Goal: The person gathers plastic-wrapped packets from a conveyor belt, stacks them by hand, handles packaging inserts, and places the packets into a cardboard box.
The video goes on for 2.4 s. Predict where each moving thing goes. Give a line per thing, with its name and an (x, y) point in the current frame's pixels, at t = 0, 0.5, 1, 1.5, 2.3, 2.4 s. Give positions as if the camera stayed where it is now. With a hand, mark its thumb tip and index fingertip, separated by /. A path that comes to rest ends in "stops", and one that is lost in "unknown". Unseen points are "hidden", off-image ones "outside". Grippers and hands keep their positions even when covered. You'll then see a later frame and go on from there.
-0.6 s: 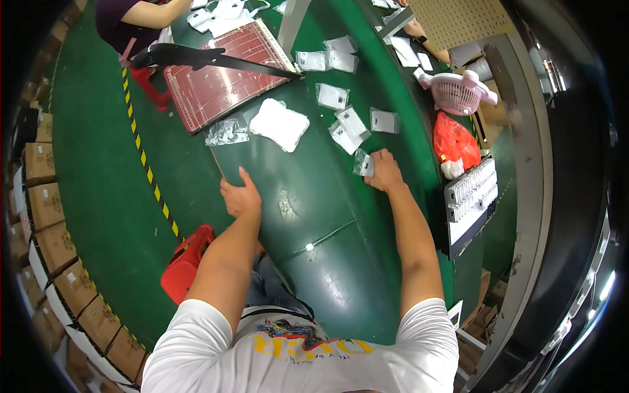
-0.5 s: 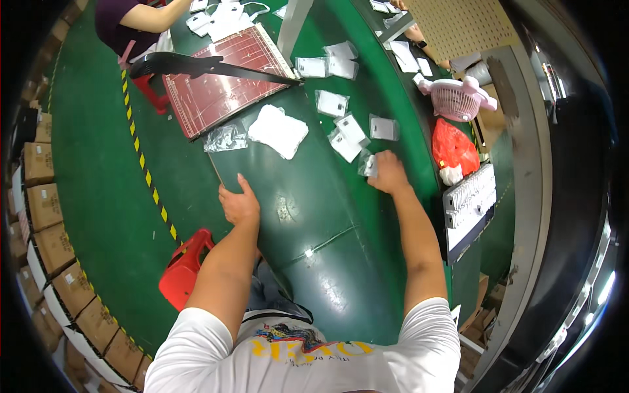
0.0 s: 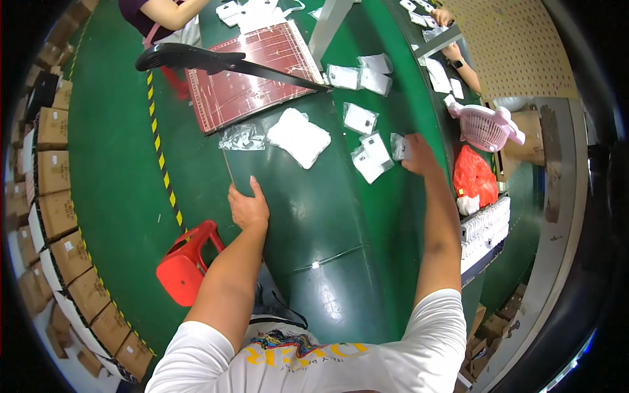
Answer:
plastic-wrapped white packet: (399, 147) (377, 142) (375, 152) (377, 166) (378, 167) (379, 161)
plastic-wrapped white packet: (376, 150) (376, 150) (370, 164) hidden hidden hidden
plastic-wrapped white packet: (367, 165) (367, 165) (367, 165) (366, 186) (364, 176) (366, 168)
right hand: (402, 158)/(406, 135) (374, 151)/(389, 135) (373, 168)/(390, 143) (365, 178)/(401, 155) (370, 161)/(393, 156) (373, 152)/(395, 151)

